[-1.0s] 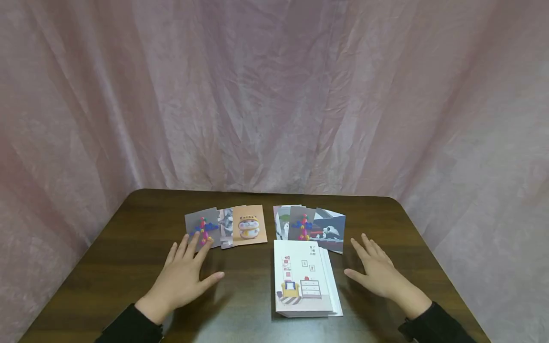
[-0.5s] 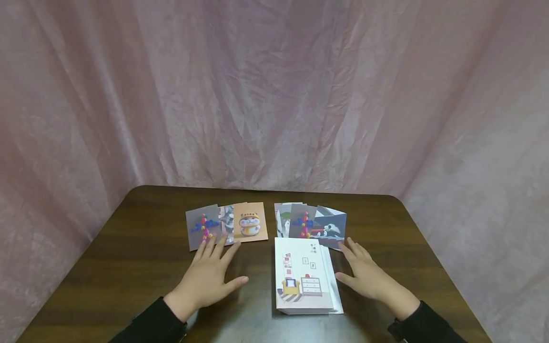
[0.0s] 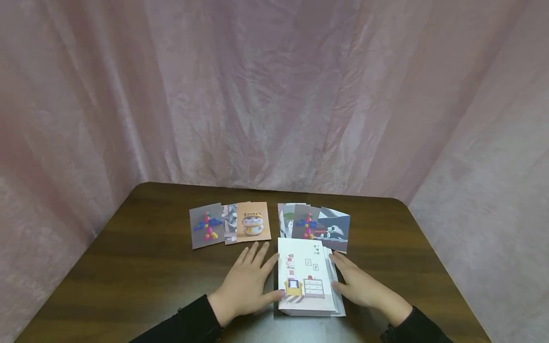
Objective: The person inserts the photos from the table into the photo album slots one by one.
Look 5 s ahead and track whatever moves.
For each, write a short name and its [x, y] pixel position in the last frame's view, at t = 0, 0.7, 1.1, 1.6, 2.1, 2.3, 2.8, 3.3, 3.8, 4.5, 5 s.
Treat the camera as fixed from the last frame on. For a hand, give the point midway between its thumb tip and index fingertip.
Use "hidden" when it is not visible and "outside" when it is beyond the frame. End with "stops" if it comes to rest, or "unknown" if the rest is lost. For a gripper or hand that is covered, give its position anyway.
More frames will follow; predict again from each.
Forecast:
white photo album: [309, 276] [309, 276] [310, 274] [309, 276] [297, 275] [289, 275] [284, 275] stops
left hand: [279, 272] [300, 289] [300, 284] [299, 267] [256, 260] [237, 260] [221, 269] [229, 285] [234, 288] [273, 288] [291, 295]

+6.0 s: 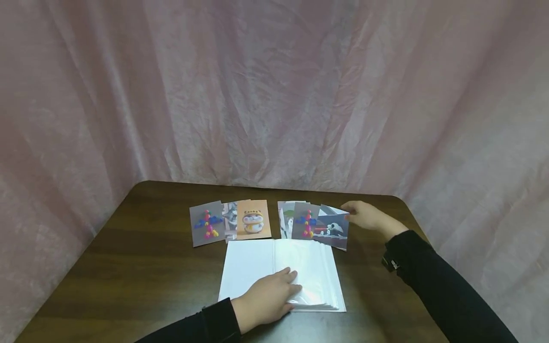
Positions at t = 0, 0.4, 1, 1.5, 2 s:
photo of a white robot arm: [331, 228] [331, 228] [331, 225] [336, 216] [305, 205]
right hand: [339, 212] [335, 213] [338, 210] [346, 195] [320, 189]

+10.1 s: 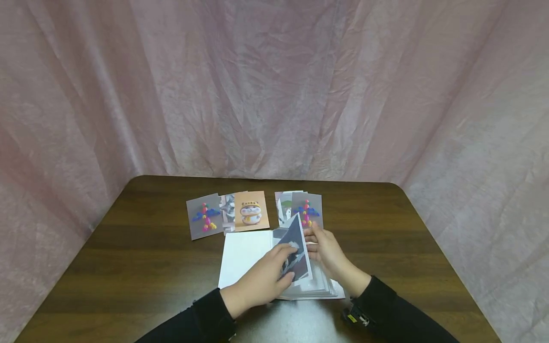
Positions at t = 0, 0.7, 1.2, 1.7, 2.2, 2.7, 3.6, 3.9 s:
left hand: [293, 259] [257, 234] [243, 244] [229, 242] [219, 240] [206, 219] [193, 208] [194, 208]
right hand: [303, 229] [263, 248] [251, 274] [251, 287] [252, 292] stops

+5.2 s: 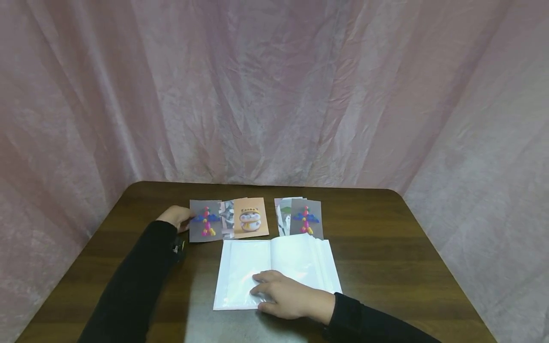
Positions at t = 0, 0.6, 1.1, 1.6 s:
photo of a colorful toy: [206, 221] [198, 218] [224, 225] [251, 239]
left hand: [193, 217] [184, 217] [211, 222] [236, 237]

